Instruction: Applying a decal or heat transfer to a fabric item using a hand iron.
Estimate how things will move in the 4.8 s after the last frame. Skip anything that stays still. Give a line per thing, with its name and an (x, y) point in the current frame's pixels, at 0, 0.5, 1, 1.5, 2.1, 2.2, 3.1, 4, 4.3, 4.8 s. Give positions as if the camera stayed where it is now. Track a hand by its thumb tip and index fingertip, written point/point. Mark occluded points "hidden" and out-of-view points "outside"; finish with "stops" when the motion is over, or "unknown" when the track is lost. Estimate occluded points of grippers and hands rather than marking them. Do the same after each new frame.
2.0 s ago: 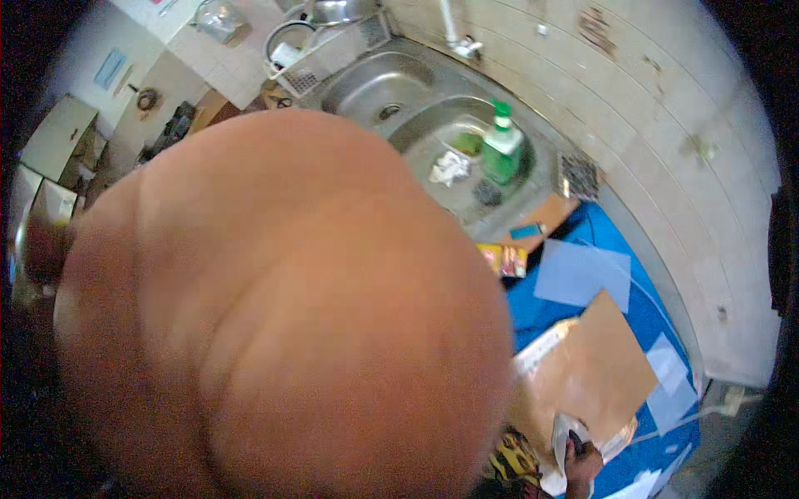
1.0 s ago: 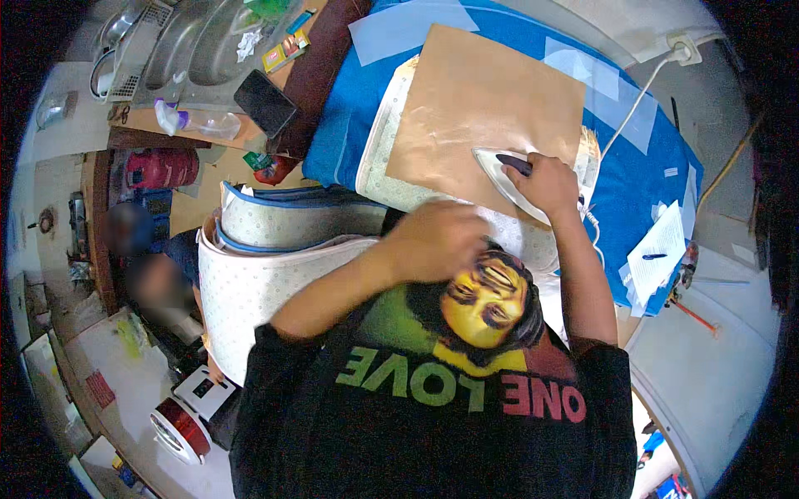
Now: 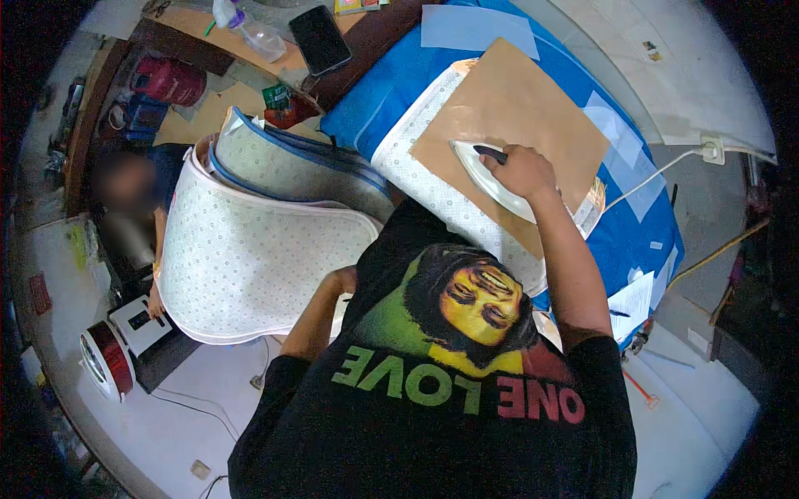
white clothes iron with dark handle: (496, 170) (497, 169) (514, 176) (514, 176) (492, 168) (486, 166) stops
left hand: (370, 286)/(378, 277) (378, 167)/(381, 166) (395, 144)/(392, 132) (400, 136)/(393, 132) (401, 134)/(396, 130) (401, 134)/(395, 130) (416, 149)/(389, 129) (421, 159)/(429, 135) (419, 160)/(425, 132) (420, 159)/(425, 130)
right hand: (483, 161)/(506, 162) (490, 159)/(512, 131) unknown

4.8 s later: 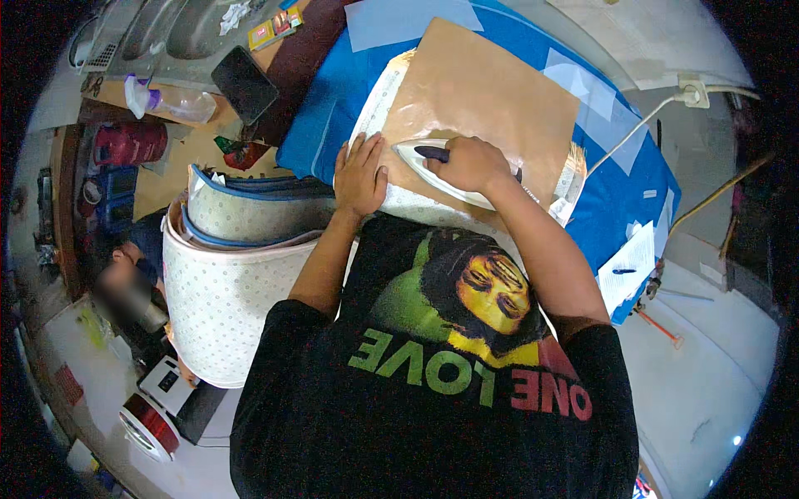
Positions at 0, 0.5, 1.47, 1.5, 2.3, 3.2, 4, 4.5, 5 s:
white clothes iron with dark handle: (447, 165) (470, 183) (493, 192) (494, 193) (460, 162) (478, 163) (492, 180) stops
glossy brown pressing sheet: (481, 114) (481, 114) (481, 114) (481, 114) (481, 114) (481, 114) (483, 121) (513, 113) (482, 119)
left hand: (383, 169)/(380, 138) (383, 169)/(380, 139) (390, 153)/(393, 126) (389, 153)/(393, 126) (384, 155)/(391, 126) (386, 154)/(393, 127) (390, 143)/(384, 134) (458, 186)/(456, 177) (412, 162)/(413, 133)
right hand: (428, 163)/(453, 161) (453, 182)/(477, 180) (484, 190)/(504, 191) (484, 191)/(504, 191) (444, 164)/(465, 161) (465, 165)/(477, 154) (482, 182)/(504, 180) stops

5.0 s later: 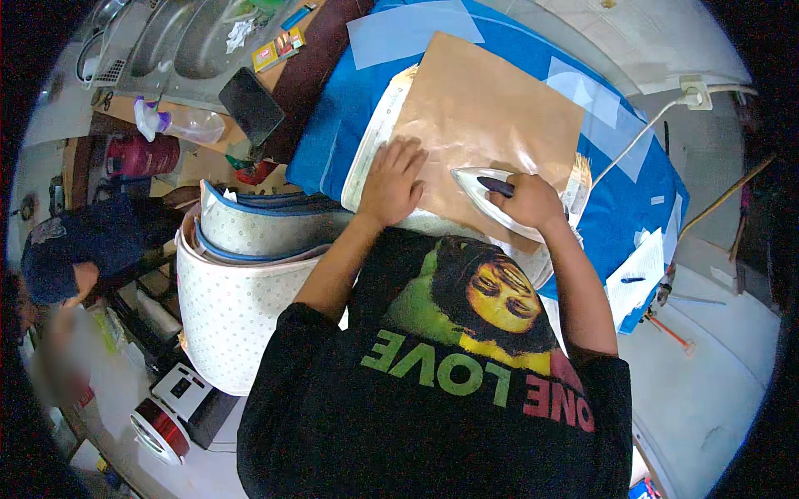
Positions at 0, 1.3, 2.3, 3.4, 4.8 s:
white clothes iron with dark handle: (501, 196) (452, 177) (452, 176) (484, 191) (515, 199)
left hand: (418, 178)/(418, 149) (391, 179)/(388, 148) (391, 175)/(388, 143) (397, 167)/(391, 136) (397, 154)/(401, 127)
right hand: (490, 196)/(512, 194) (438, 181)/(465, 181) (436, 176)/(460, 172) (470, 192)/(488, 186) (503, 193)/(522, 194)

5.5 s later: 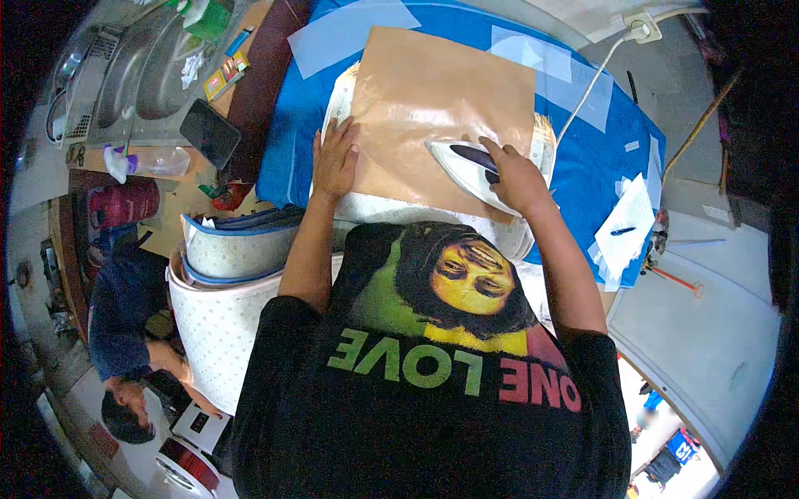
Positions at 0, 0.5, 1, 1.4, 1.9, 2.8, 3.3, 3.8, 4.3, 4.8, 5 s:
white clothes iron with dark handle: (477, 168) (478, 169) (466, 169) (412, 158) (416, 158) (448, 168) (470, 175) (471, 174) (442, 156) (481, 168) (481, 169)
left hand: (356, 147)/(356, 125) (358, 147)/(357, 124) (357, 162)/(351, 135) (347, 173)/(337, 146) (359, 153)/(355, 128) (391, 122)/(396, 106) (371, 139)/(367, 108) (341, 159)/(324, 155) (346, 165)/(337, 167) stops
right hand: (498, 182)/(484, 138) (476, 171)/(482, 150) (463, 169)/(475, 158) (401, 161)/(408, 143) (393, 162)/(411, 151) (425, 171)/(448, 161) (464, 178)/(491, 182) (464, 179)/(490, 181) (427, 159)/(456, 159) (469, 164)/(496, 176) (471, 164)/(498, 175)

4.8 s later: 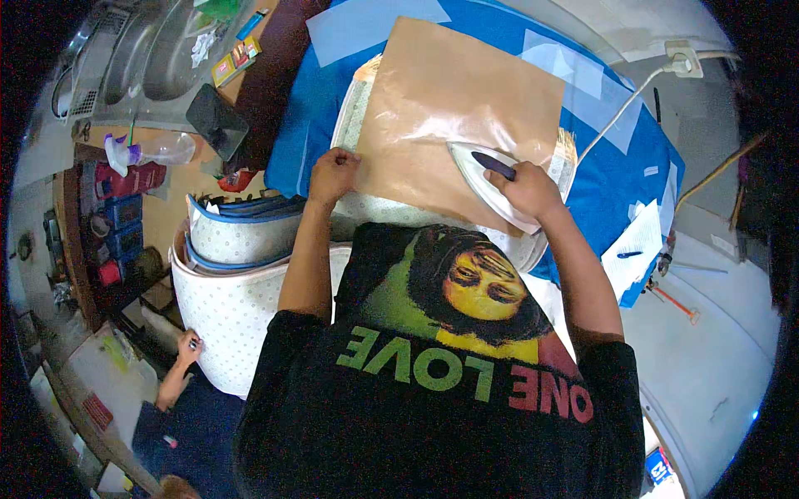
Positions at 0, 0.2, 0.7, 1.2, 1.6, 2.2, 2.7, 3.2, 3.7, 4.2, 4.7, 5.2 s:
white clothes iron with dark handle: (497, 178) (499, 180) (511, 184) (500, 192) (479, 193) (497, 195) (490, 199) (485, 205) (444, 175) (520, 207) (646, 215) (647, 199)
glossy brown pressing sheet: (459, 119) (459, 119) (459, 119) (459, 119) (459, 119) (459, 119) (459, 119) (459, 119) (459, 119) (460, 127) (539, 123) outside
left hand: (357, 157)/(351, 162) (355, 157)/(352, 162) (357, 156)/(352, 159) (354, 155)/(350, 160) (347, 159)/(344, 163) (347, 154)/(342, 157) (344, 153)/(341, 158) (345, 152)/(342, 155) (346, 149)/(342, 151) (349, 148)/(341, 152) (488, 8)/(485, 21) outside
right hand: (486, 174)/(511, 188) (488, 174)/(513, 186) (500, 175)/(523, 190) (481, 200)/(506, 198) (449, 198)/(473, 202) (467, 202)/(492, 201) (448, 195)/(472, 196) (447, 205)/(470, 196) (410, 172)/(432, 162) (491, 178)/(511, 187) (643, 200)/(639, 209) (629, 200)/(628, 196)

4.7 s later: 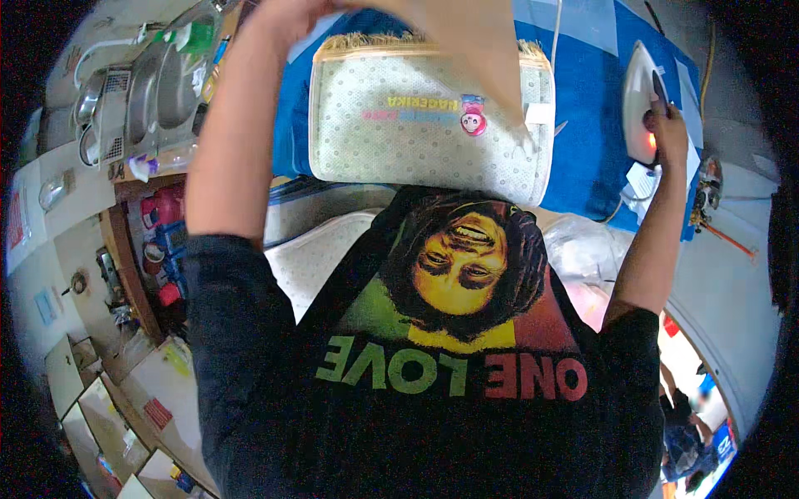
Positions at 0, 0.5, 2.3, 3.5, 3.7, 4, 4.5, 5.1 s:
white clothes iron with dark handle: (647, 102) (641, 84) (643, 83) (643, 83) (643, 83) (648, 95) (416, 96) (396, 97)
glossy brown pressing sheet: (474, 37) outside outside (425, 76) (425, 73) (433, 77) (422, 72) (422, 72)
left hand: outside outside (314, 15)/(303, 18) (333, 115)/(333, 101) (392, 132)/(369, 99) (400, 131)/(379, 94) (375, 135)/(354, 106) (374, 148)/(357, 122)
right hand: (649, 97)/(652, 113) (635, 103)/(635, 102) (509, 151)/(514, 141) (512, 148)/(522, 154) (589, 125)/(623, 143) (648, 102)/(656, 117) (482, 131)/(486, 107) (445, 142)/(462, 133)

